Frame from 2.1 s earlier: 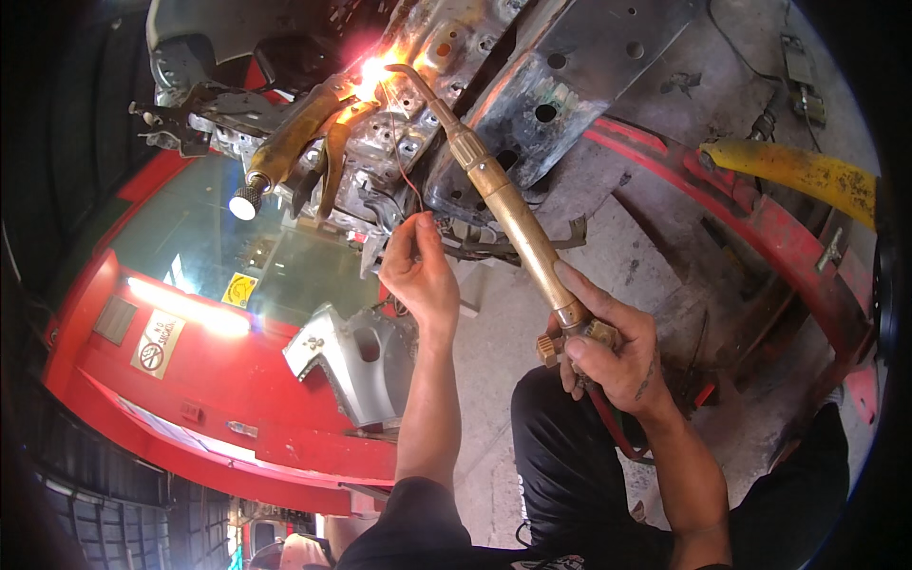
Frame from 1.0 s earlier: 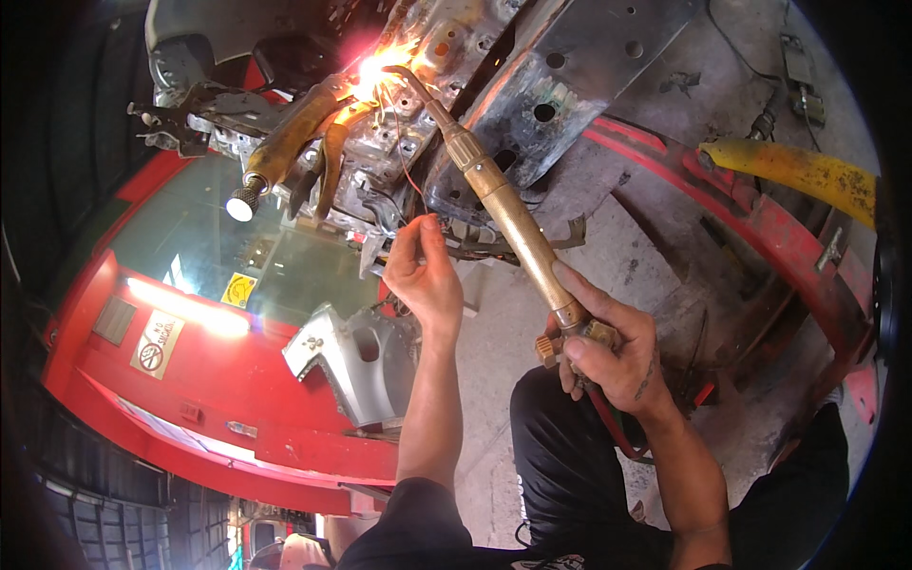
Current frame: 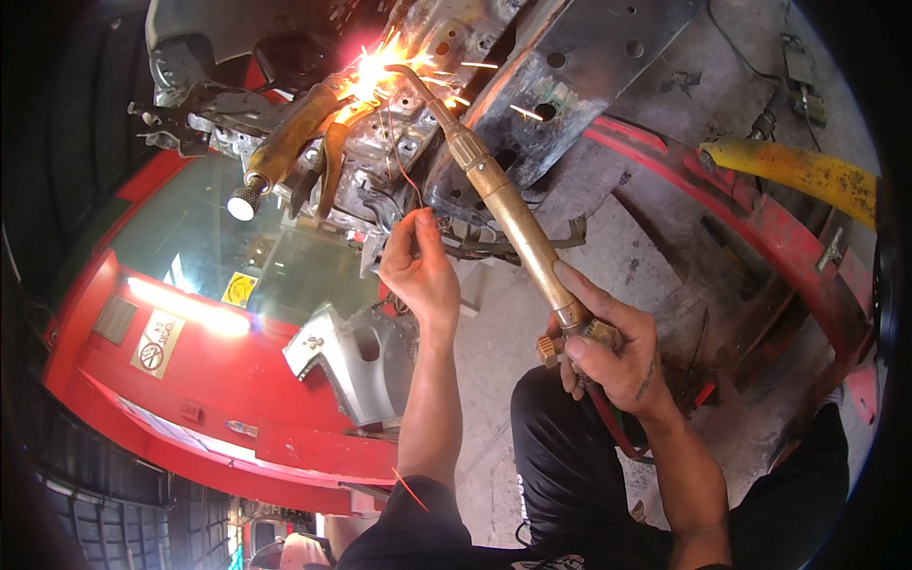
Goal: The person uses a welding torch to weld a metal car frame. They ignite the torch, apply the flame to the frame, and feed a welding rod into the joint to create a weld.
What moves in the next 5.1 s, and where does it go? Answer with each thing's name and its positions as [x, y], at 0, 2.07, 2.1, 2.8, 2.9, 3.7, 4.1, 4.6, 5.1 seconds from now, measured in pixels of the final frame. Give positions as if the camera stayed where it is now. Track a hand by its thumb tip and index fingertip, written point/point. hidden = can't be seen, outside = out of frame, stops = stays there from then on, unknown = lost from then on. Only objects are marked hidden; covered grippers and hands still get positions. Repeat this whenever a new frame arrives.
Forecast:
brass welding torch: [509, 208] [517, 220] [521, 219] [664, 226] [680, 225] [718, 286] [729, 358] [789, 359] [768, 347]
thin welding rod: [395, 150] [446, 190] [448, 193] [615, 273] [628, 286] [672, 346] hidden hidden hidden
left hand: [423, 212]/[426, 212] [463, 263]/[467, 261] [467, 265]/[470, 263] [597, 325]/[599, 305] [607, 329]/[614, 311] [655, 363]/[685, 352] [681, 369]/[702, 339] [722, 363]/[729, 343] [702, 321]/[705, 300]
right hand: [568, 346]/[556, 265] [564, 373]/[559, 288] [563, 377]/[562, 291] [602, 409]/[655, 348] [610, 417]/[667, 348] [648, 477]/[717, 412] [680, 505]/[742, 438] [754, 517]/[811, 410] [741, 492]/[793, 403]

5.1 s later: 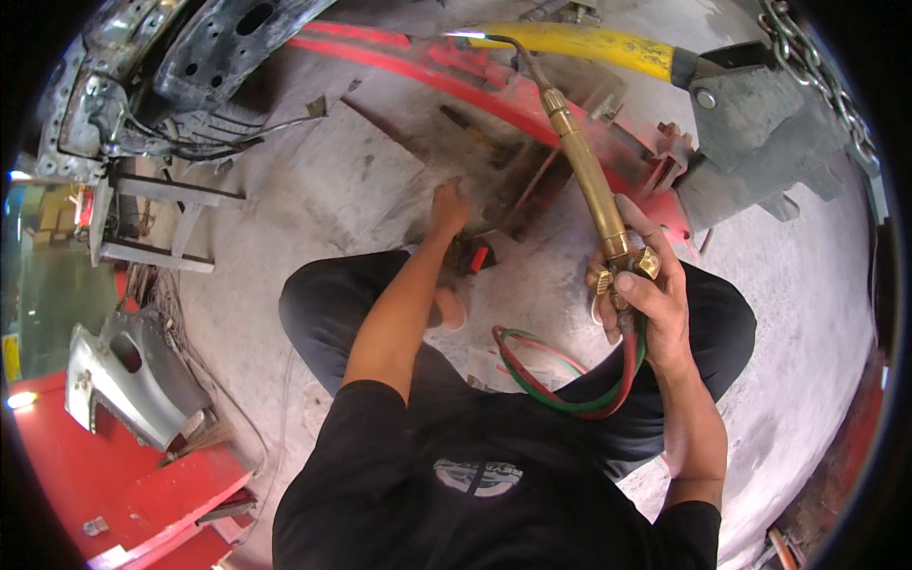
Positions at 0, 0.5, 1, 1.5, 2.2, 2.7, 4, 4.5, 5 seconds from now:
brass welding torch: [580, 154] [574, 133] [562, 114] [563, 115] [568, 114] [565, 114] [575, 144] [546, 156] [502, 219]
yellow-handled locking pliers: hidden hidden hidden hidden hidden hidden [439, 173] [501, 194] [500, 194]
left hand: [461, 194]/[460, 175] [342, 20]/[403, 9] unknown
right hand: [623, 276]/[617, 207] [614, 273]/[613, 196] [618, 272]/[616, 190] [618, 263]/[616, 186] [620, 263]/[618, 185] [617, 265]/[615, 186] [600, 292]/[607, 214] [569, 297]/[580, 226] [601, 299]/[598, 230]

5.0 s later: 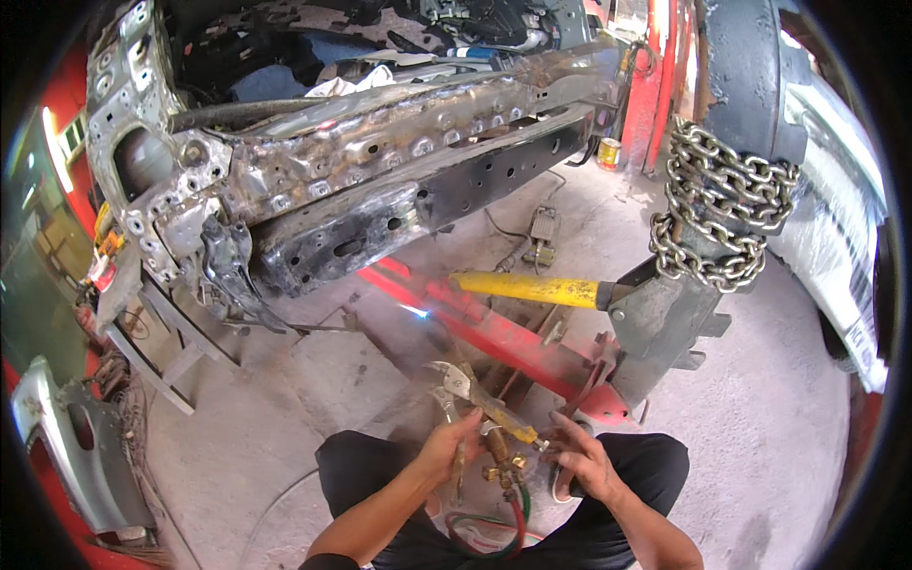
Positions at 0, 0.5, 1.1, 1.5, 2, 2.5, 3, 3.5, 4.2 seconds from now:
brass welding torch: [482, 420] [484, 419] [449, 400] [458, 399] [450, 401] [466, 401] [463, 407] stops
yellow-handled locking pliers: [482, 403] [501, 401] [587, 401] [557, 396] [548, 392] [525, 398] [517, 401] [512, 400] [507, 405]
left hand: [480, 413]/[497, 412] [487, 421]/[503, 417] [476, 424]/[486, 418] [484, 427]/[496, 430] [481, 430]/[490, 434] [498, 438]/[505, 438] [493, 440]/[500, 440] [486, 438]/[495, 439] [492, 437]/[502, 437]
right hand: [554, 461]/[549, 420] [531, 441]/[535, 437] [585, 434]/[579, 421] [556, 415]/[555, 417] [549, 413]/[553, 406] [538, 422]/[535, 414] [567, 452]/[554, 473] [552, 446]/[554, 458] [501, 426]/[526, 396]

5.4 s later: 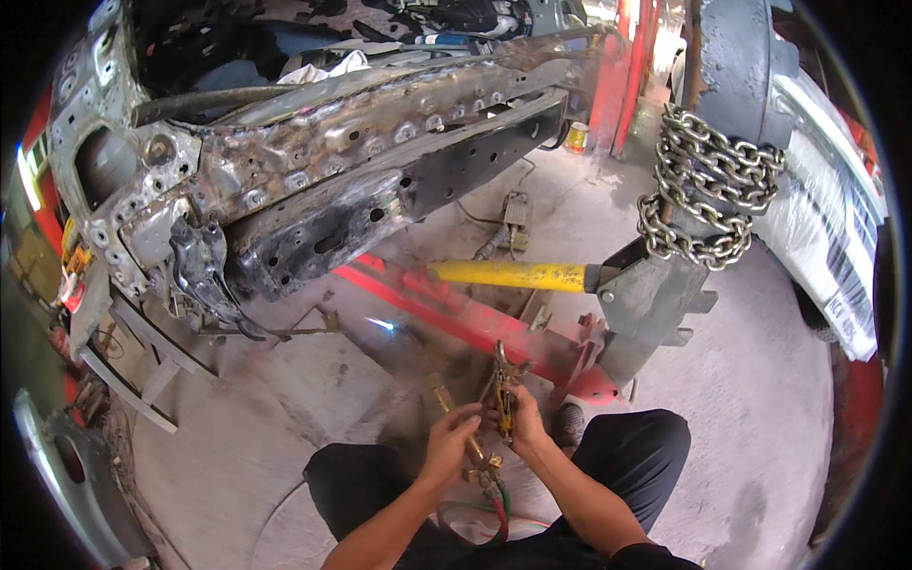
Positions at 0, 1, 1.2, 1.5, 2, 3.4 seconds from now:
yellow-handled locking pliers: [503, 390] [529, 354] [522, 386] [535, 362] [559, 365] [484, 45]
left hand: [476, 419]/[479, 408] [459, 416]/[462, 409] [457, 413]/[463, 408] [459, 414]/[463, 409] [459, 417]/[463, 411] [495, 422]/[500, 416]
right hand: [511, 386]/[496, 387] [573, 360]/[524, 334] [539, 379]/[507, 379] [569, 372]/[505, 365] [577, 372]/[529, 368] [521, 49]/[487, 12]

